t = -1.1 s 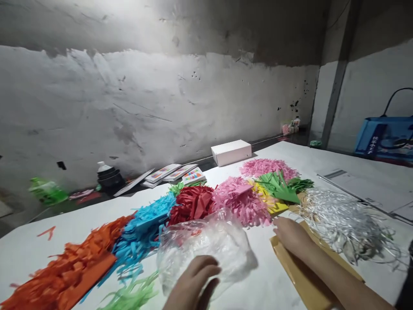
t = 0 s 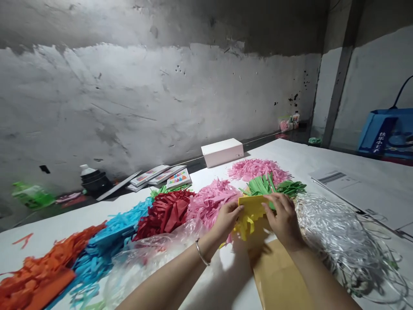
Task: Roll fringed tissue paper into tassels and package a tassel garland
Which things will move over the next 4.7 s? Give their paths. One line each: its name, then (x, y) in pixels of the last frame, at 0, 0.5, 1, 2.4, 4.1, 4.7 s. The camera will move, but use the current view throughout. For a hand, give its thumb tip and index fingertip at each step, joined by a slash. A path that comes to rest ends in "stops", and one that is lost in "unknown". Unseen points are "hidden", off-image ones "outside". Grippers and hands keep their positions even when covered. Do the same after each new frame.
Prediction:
left hand: (248, 205)/(248, 211) (243, 210)/(247, 215) (243, 215)/(246, 217) (249, 224)/(249, 219) (248, 223)/(240, 220) (246, 219)/(243, 218)
right hand: (262, 205)/(259, 200) (249, 217)/(248, 219) (253, 216)/(251, 216) (251, 221)/(250, 225) stops

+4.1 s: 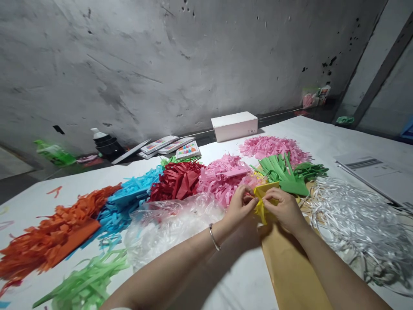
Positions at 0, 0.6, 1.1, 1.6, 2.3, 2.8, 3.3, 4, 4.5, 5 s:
stack of yellow fringed tissue paper: (264, 197) (263, 197) (264, 197) (263, 205) (266, 207) (268, 207) (254, 190) (245, 200) (259, 308) (210, 178)
yellow fringed tissue sheet: hidden hidden hidden hidden hidden hidden (275, 197) (276, 204) (281, 200) (311, 191)
left hand: (262, 200)/(253, 197) (261, 197)/(255, 195) (258, 192)/(256, 196) (258, 193)/(261, 198) (263, 195)/(266, 195) (265, 197)/(264, 201) (230, 171)/(232, 173) (222, 171)/(220, 172) (213, 240)/(213, 237) (192, 146)/(188, 150)
right hand: (264, 200)/(263, 205) (267, 200)/(266, 204) (269, 198)/(269, 201) (263, 197)/(264, 192) (273, 196)/(264, 190) (272, 194)/(269, 188) (284, 184)/(286, 180) (279, 183)/(275, 181) (298, 178)/(294, 176) (335, 177)/(334, 175)

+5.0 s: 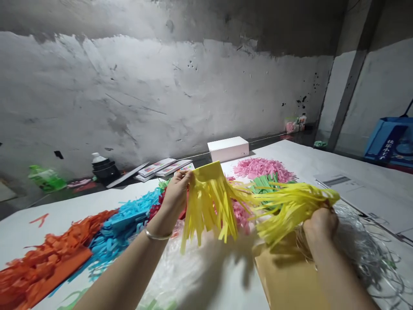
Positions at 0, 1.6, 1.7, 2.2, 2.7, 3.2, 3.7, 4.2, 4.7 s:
stack of yellow fringed tissue paper: (210, 196) (253, 205) stops
yellow fringed tissue sheet: (297, 207) (266, 223) (257, 258) outside outside outside outside outside outside
left hand: (196, 171)/(191, 173) (184, 274)/(187, 262) (186, 276)/(182, 244) outside outside outside outside outside outside
right hand: (313, 192)/(313, 191) (266, 219)/(272, 206) (256, 241)/(258, 227) outside outside outside outside outside outside

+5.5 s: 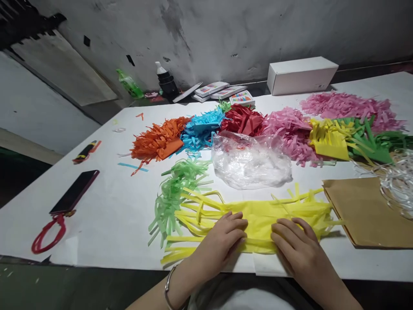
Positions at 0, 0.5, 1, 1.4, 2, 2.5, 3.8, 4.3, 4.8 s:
yellow fringed tissue sheet: (258, 226) (254, 227) (252, 228) (252, 226) (253, 227) (250, 226) (248, 227) (253, 227) (247, 228)
left hand: (243, 238)/(251, 241) (241, 222)/(240, 221) (240, 227)/(239, 231) (235, 212)/(232, 219) (235, 210)/(233, 216) (239, 225)/(246, 227) (241, 223)/(243, 229) (235, 219)/(234, 224) (242, 223)/(242, 228)
right hand: (279, 240)/(269, 238) (272, 222)/(272, 229) (265, 228)/(263, 231) (269, 210)/(275, 221) (270, 225)/(264, 228) (262, 228)/(256, 230) (257, 226)/(255, 233) (274, 218)/(272, 225) (253, 226)/(250, 231)

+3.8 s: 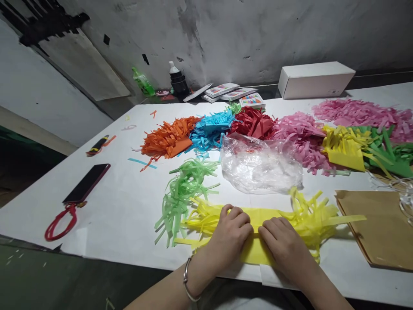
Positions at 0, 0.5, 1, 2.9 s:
yellow fringed tissue sheet: (257, 232) (261, 233) (256, 234) (274, 221)
left hand: (249, 228)/(251, 234) (242, 223)/(241, 228) (250, 228)/(249, 233) (270, 250)/(274, 241)
right hand: (266, 233)/(263, 240) (284, 226)/(282, 233) (263, 232)/(259, 237) (328, 179)/(322, 178)

